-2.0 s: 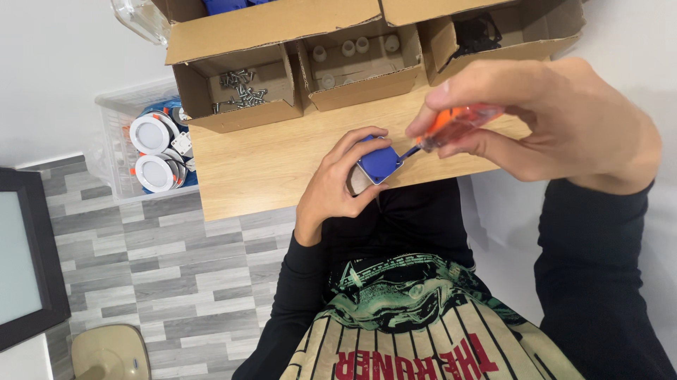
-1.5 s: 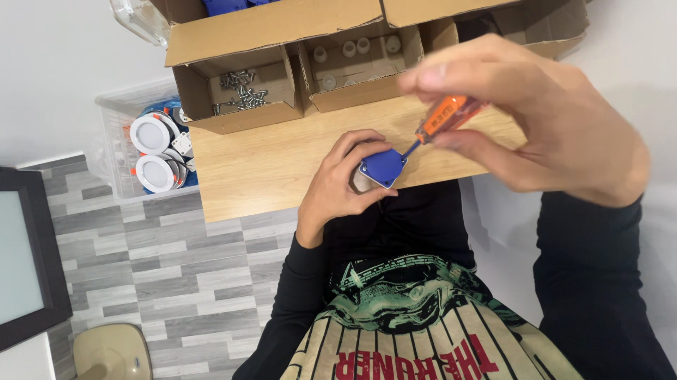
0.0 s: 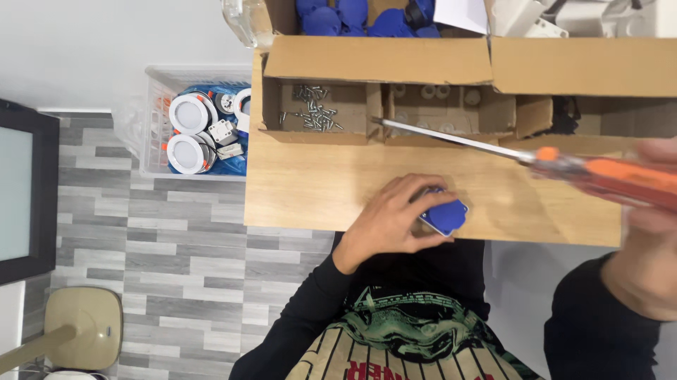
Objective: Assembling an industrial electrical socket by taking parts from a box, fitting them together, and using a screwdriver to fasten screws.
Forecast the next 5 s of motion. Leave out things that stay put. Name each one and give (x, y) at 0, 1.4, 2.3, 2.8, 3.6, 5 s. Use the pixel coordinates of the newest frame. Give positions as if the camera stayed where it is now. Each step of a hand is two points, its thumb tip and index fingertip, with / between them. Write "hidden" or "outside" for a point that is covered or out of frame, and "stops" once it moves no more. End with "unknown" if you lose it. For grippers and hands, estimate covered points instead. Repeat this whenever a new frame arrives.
orange-handled screwdriver: hidden (445, 144) (515, 296) (505, 291) (510, 275) (446, 292)
white socket box with blue lid: (444, 214) (434, 203) stops
small metal screw: hidden (334, 115) (388, 260) (394, 269) (400, 257) hidden
left hand: (451, 242)/(452, 196) (426, 224)/(415, 187) (385, 259)/(388, 247) (391, 272)/(394, 263) (397, 267)/(397, 259) (451, 310)/(451, 277)

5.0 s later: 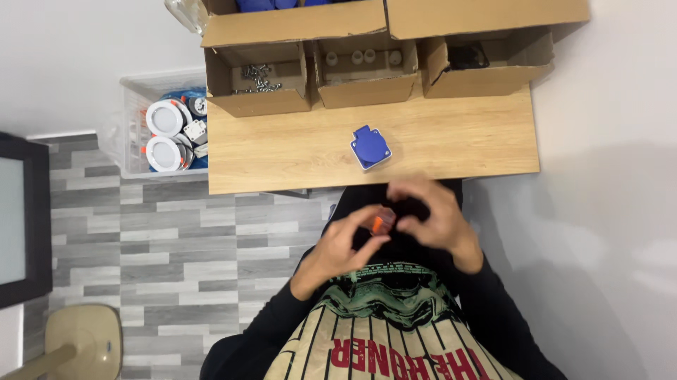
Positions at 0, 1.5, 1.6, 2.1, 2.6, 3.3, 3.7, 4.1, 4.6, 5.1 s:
orange-handled screwdriver: (382, 222) (311, 132) (321, 134) (332, 100) (341, 84) (339, 121) (337, 90) (348, 108) (352, 123) (351, 114)
small metal screw: hidden (354, 98) (358, 102) (356, 86) (354, 66) (353, 88) (349, 62) (352, 85) (351, 89) (351, 91)
left hand: (389, 237)/(384, 206) (314, 142)/(334, 129) (317, 144)/(342, 130) (330, 126)/(332, 109) (334, 130)/(338, 103) (379, 167)/(342, 123) (343, 110)/(342, 82) (393, 137)/(351, 95) (360, 150)/(368, 127) (399, 145)/(361, 105)
right hand: (386, 224)/(389, 181) (359, 160)/(358, 121) (360, 159)/(358, 121) (362, 161)/(358, 123) (359, 161)/(358, 121) (360, 158)/(358, 120) (362, 159)/(357, 120) stops

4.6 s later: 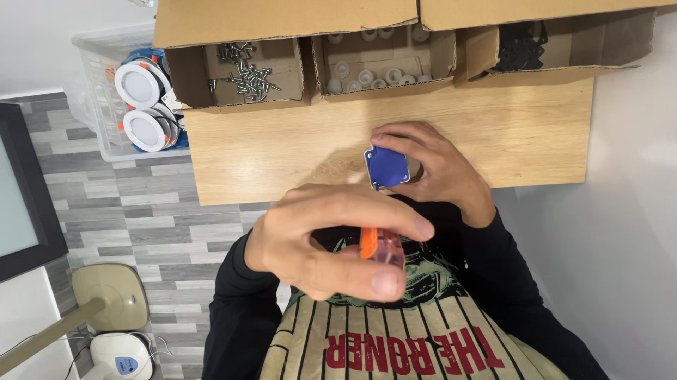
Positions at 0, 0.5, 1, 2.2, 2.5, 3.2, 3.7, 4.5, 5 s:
orange-handled screwdriver: (379, 243) (377, 223) (390, 236) (378, 223) (379, 226) (387, 227) (383, 228) (378, 271) (393, 267)
left hand: (389, 278)/(403, 271) (440, 255)/(396, 249) (386, 240)/(424, 265) (392, 218)/(420, 248) (378, 241)/(416, 250) (428, 255)/(418, 202) (381, 221)/(420, 243) (384, 229)/(423, 244) (393, 276)/(378, 279)

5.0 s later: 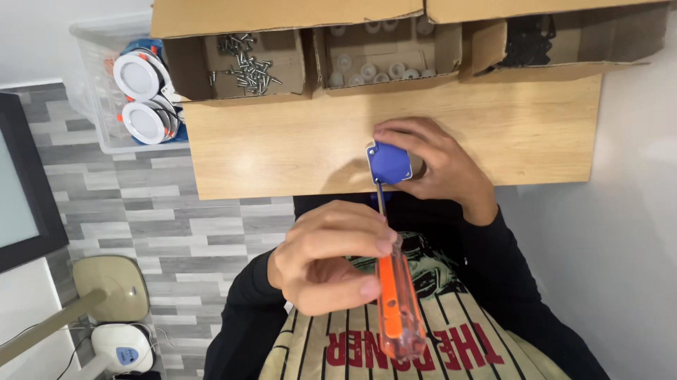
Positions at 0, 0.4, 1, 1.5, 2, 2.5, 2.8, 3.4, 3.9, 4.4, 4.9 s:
orange-handled screwdriver: (394, 269) (389, 296) (383, 265) (389, 332) (369, 280) (387, 288) (395, 282) (377, 272) (348, 139) (340, 128) (351, 129)
white socket box with blue lid: (389, 163) (389, 164) (390, 165) (392, 164) (393, 169) (395, 166) (394, 165) (389, 159) (400, 163) (410, 156) (411, 153)
left hand: (394, 278)/(378, 281) (363, 240)/(384, 233) (371, 206)/(380, 189) (379, 198)/(402, 198) (390, 199)/(394, 197) (390, 198)/(401, 191) (388, 197)/(401, 201) (374, 195)/(393, 191) (314, 148)/(322, 138) (310, 141)/(320, 136) (359, 157)/(353, 134)
right hand: (377, 181)/(377, 137) (382, 179)/(377, 138) (378, 183)/(376, 138) (381, 183)/(379, 141) (380, 195)/(379, 145) (381, 196)/(380, 143) (379, 192)/(380, 141) (377, 179)/(378, 133) (384, 173)/(401, 132) (387, 172)/(421, 131) (385, 174)/(429, 132)

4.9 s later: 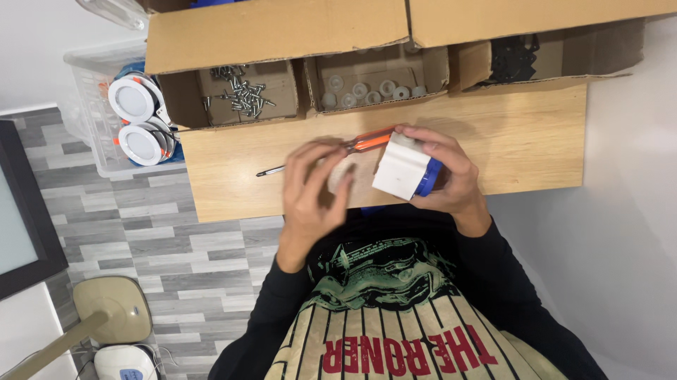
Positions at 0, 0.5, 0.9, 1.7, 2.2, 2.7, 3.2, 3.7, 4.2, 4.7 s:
white socket box with blue lid: (406, 169) (399, 172) (392, 165) (396, 180) (395, 172) (398, 182) (402, 177) (396, 174) (393, 179) (389, 181)
left hand: (355, 173)/(348, 152) (409, 195)/(383, 138) (402, 186)/(368, 166) (399, 222)/(387, 146) (399, 204)/(388, 166) (394, 207)/(387, 146) (405, 205)/(396, 163) (397, 195)/(381, 143) (400, 211)/(386, 144) (393, 209)/(379, 174)
right hand: (382, 189)/(423, 148) (384, 189)/(416, 151) (397, 209)/(411, 132) (397, 203)/(405, 176) (404, 198)/(416, 136) (408, 202)/(413, 155) (395, 202)/(405, 145) (397, 209)/(407, 140) (396, 201)/(400, 161) (412, 202)/(405, 138)

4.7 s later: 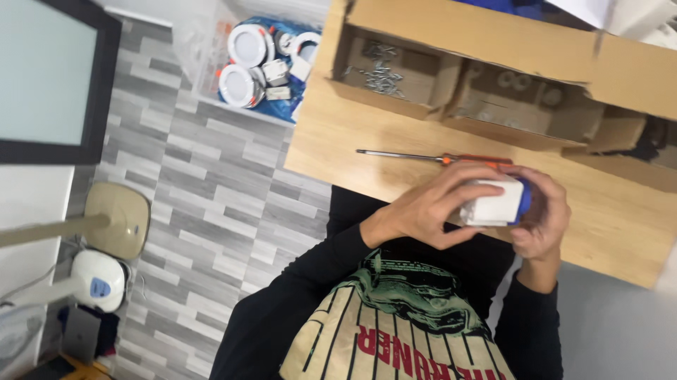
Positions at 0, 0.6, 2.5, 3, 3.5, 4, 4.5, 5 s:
white socket box with blue lid: (495, 202) (345, 164) hidden hidden hidden hidden hidden hidden
blue socket with black round insert: hidden hidden hidden hidden hidden (522, 58) (480, 214) (483, 216)
left hand: (480, 230)/(497, 190) (342, 185)/(329, 128) outside outside outside (564, 96)/(543, 17) (503, 238)/(493, 201) (512, 244)/(493, 198)
right hand: (511, 229)/(528, 171) (514, 188)/(519, 178) (490, 194)/(493, 185) (481, 202)/(485, 191) (482, 202)/(488, 191) (659, 195)/(665, 196) (657, 140)/(671, 139) (618, 137)/(659, 127)

